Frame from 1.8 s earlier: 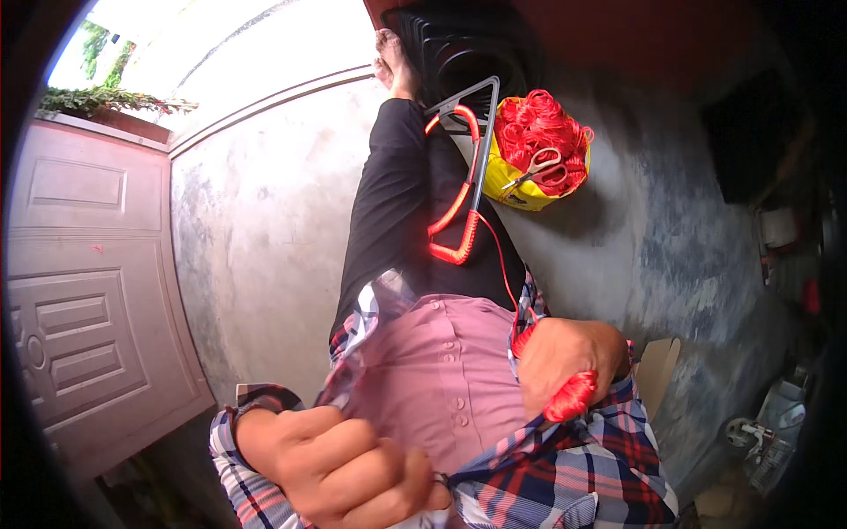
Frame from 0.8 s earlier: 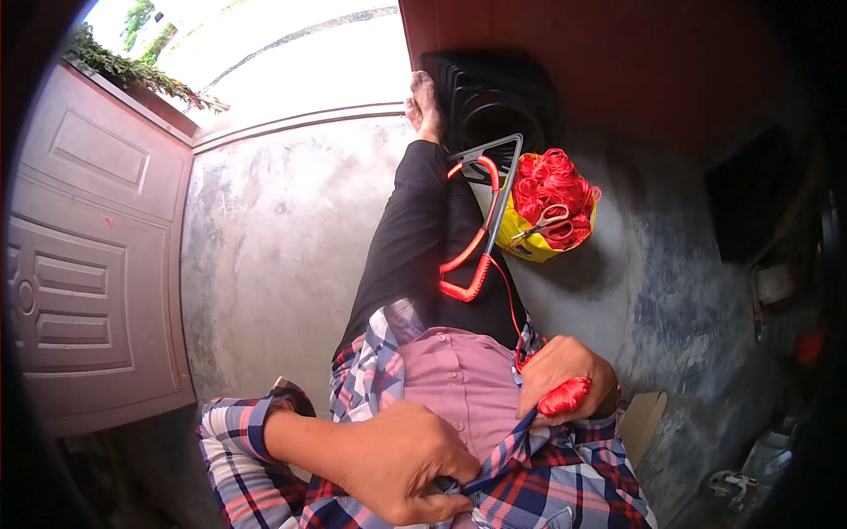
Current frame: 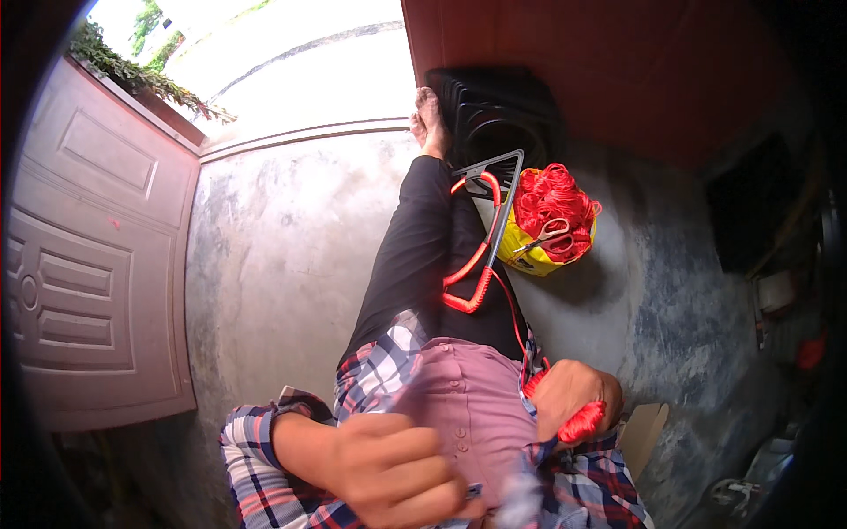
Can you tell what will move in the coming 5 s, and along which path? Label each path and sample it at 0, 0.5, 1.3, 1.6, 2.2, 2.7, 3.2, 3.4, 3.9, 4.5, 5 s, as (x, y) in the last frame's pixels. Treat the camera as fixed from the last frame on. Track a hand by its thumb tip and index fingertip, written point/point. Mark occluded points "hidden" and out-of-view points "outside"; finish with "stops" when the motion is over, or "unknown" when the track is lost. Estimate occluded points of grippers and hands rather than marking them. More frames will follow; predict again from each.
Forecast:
bundle of red cord: (569, 410) (555, 334) (528, 303) (559, 305) (489, 278) (614, 282) (519, 294) (530, 292) (547, 297) (436, 228) (510, 269)
left hand: (472, 501)/(445, 479) (443, 372)/(430, 363) (481, 279)/(481, 257) (497, 258)/(492, 256) (464, 251)/(453, 251) (487, 249)/(485, 248) (487, 268)/(493, 253) (486, 266)/(489, 255) (514, 293)/(510, 257) (418, 236)/(429, 221) (473, 268)/(479, 253)
right hand: (562, 446)/(552, 436) (542, 348)/(524, 338) (508, 285)/(515, 296) (562, 311)/(556, 276) (484, 282)/(490, 258) (639, 260)/(625, 267) (511, 282)/(508, 281) (521, 285)/(523, 285) (559, 280)/(532, 286) (541, 267)/(530, 260) (508, 275)/(511, 263)

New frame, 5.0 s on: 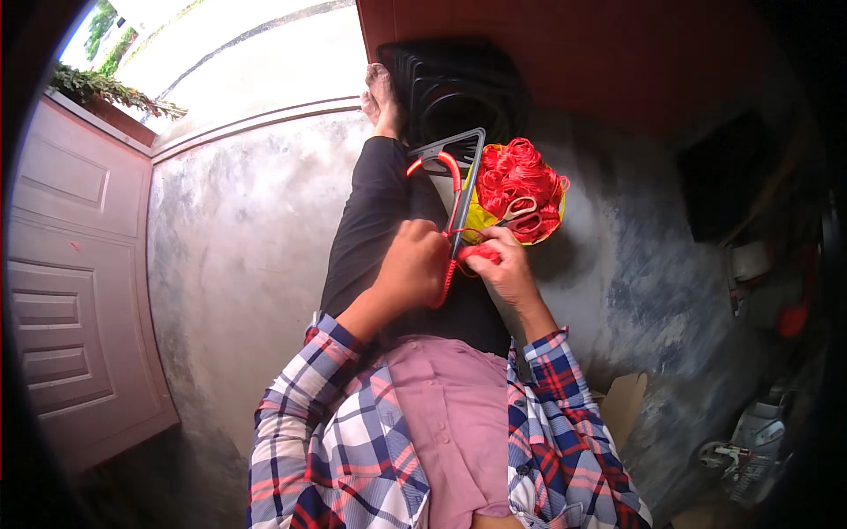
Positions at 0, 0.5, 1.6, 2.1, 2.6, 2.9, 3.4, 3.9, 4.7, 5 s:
bundle of red cord: (476, 255) (658, 298) (572, 326) (457, 268) (617, 282) (604, 268) (527, 279) (543, 294) (423, 243) (379, 252)
left hand: (435, 257)/(441, 241) (450, 262)/(456, 247) (459, 270)/(462, 235) (432, 248)/(419, 253) (446, 239)/(444, 247) (436, 247)/(429, 229) (445, 248)/(448, 245) (445, 248)/(446, 247) (419, 238)/(427, 205) (416, 265)/(419, 253)
right hand: (474, 262)/(477, 248) (680, 290)/(668, 280) (566, 339)/(566, 321) (447, 273)/(447, 254) (632, 275)/(622, 266) (616, 251)/(600, 249) (513, 275)/(517, 282) (535, 289)/(536, 294) (502, 235)/(476, 251) (447, 273)/(446, 258)

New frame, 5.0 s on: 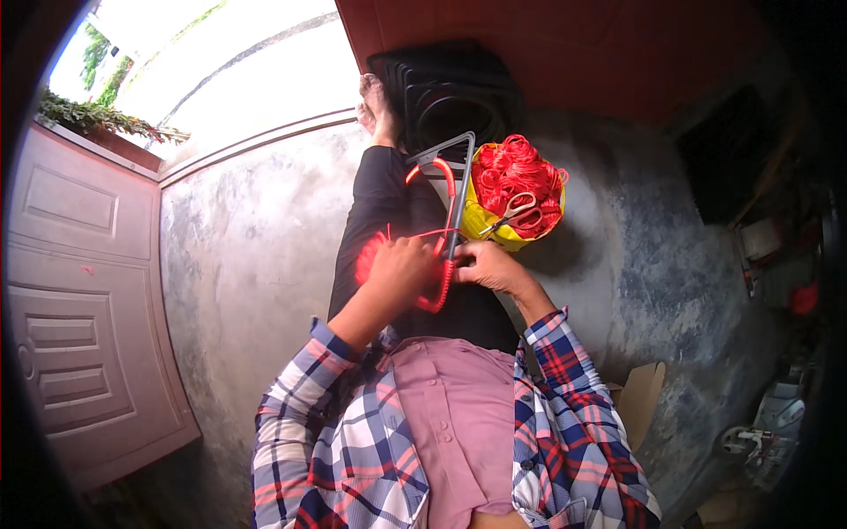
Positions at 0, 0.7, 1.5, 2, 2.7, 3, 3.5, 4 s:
bundle of red cord: (384, 258) (601, 293) (504, 312) (536, 320) (460, 267) (628, 261) (622, 297) (452, 272)
left hand: (420, 268)/(423, 257) (451, 259)/(458, 248) (450, 258)/(455, 249) (471, 258)/(470, 240) (433, 234)/(436, 239) (444, 241)/(445, 244) (449, 252)/(449, 239) (458, 279)/(463, 254)
right hand: (451, 274)/(450, 259) (626, 288)/(620, 273) (494, 312)/(490, 304) (550, 328)/(524, 305) (454, 274)/(459, 240) (645, 235)/(622, 227) (631, 281)/(623, 279) (495, 285)/(465, 282)

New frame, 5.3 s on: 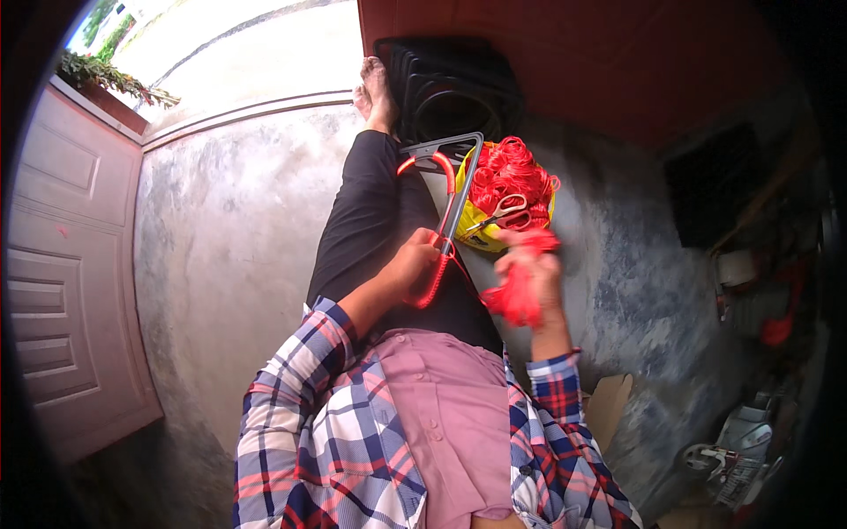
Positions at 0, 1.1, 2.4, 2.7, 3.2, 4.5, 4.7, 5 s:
bundle of red cord: (520, 280) (562, 269) (594, 254) (477, 266) (505, 273) (379, 251) (427, 256) (479, 245)
left hand: (438, 255)/(445, 245) (425, 227)/(420, 225) (427, 235)/(429, 219) (435, 248)/(442, 238) (438, 244)/(434, 239) (386, 264)/(398, 258) (414, 260)/(416, 249) (414, 235)/(415, 222)
right hand: (524, 254)/(512, 248) (561, 271)/(563, 249) (613, 241)/(587, 225) (480, 256)/(470, 252) (510, 267)/(497, 262) (450, 260)/(445, 249) (434, 273)/(431, 259) (498, 244)/(496, 237)

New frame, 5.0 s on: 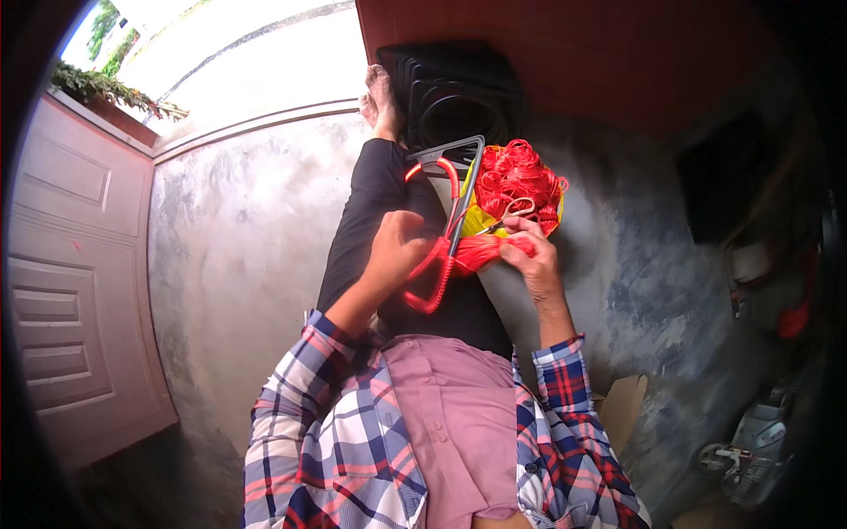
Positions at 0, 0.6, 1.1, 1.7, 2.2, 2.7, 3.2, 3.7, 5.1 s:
bundle of red cord: (487, 250) (563, 272) (536, 281) (589, 340) (467, 275) (460, 262) (617, 258) (496, 265) (411, 233)
left hand: (423, 241)/(423, 228) (445, 259)/(451, 250) (447, 262)/(452, 253) (442, 256)/(445, 247) (415, 242)/(406, 252) (443, 231)/(439, 241) (437, 241)/(429, 238) (439, 253)/(450, 244) (413, 224)/(415, 202)
right hand: (506, 248)/(504, 241) (572, 252)/(557, 243) (516, 281)/(525, 284) (582, 351)/(593, 327) (471, 277)/(467, 268) (458, 279)/(464, 242) (634, 244)/(615, 246) (488, 251)/(481, 250) (507, 254)/(471, 259)

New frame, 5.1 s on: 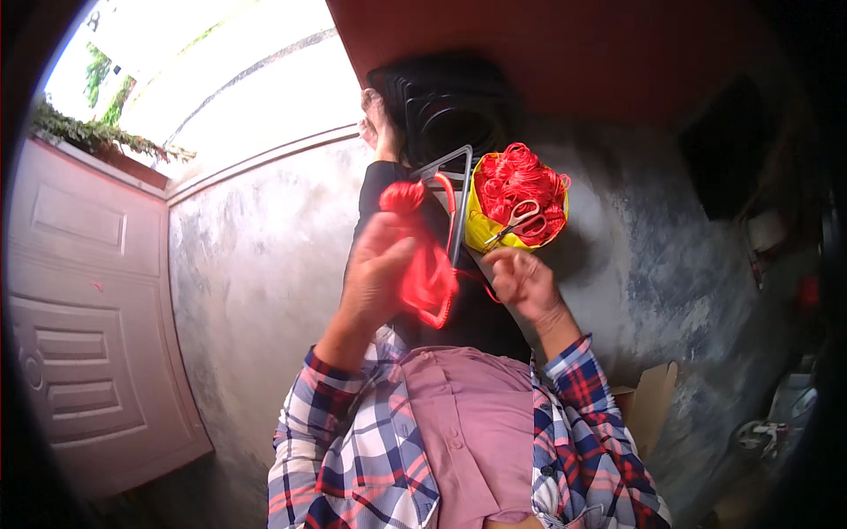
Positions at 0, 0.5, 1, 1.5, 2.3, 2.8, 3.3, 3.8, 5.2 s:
bundle of red cord: (414, 251) (475, 264) (631, 280) (521, 292) (483, 281) (433, 260) (607, 252) (507, 281) (422, 279)
left hand: (415, 242)/(415, 221) (438, 273)/(437, 263) (451, 269)/(458, 258) (455, 268)/(460, 262) (423, 254)/(422, 260) (440, 256)/(429, 253) (440, 271)/(440, 247) (450, 261)/(454, 256) (422, 287)/(426, 280)
right hand: (512, 259)/(480, 268) (461, 279)/(465, 262) (649, 264)/(631, 252) (493, 290)/(499, 295) (485, 288)/(482, 273) (452, 284)/(459, 246) (611, 228)/(601, 227) (493, 266)/(500, 274) (456, 286)/(455, 276)

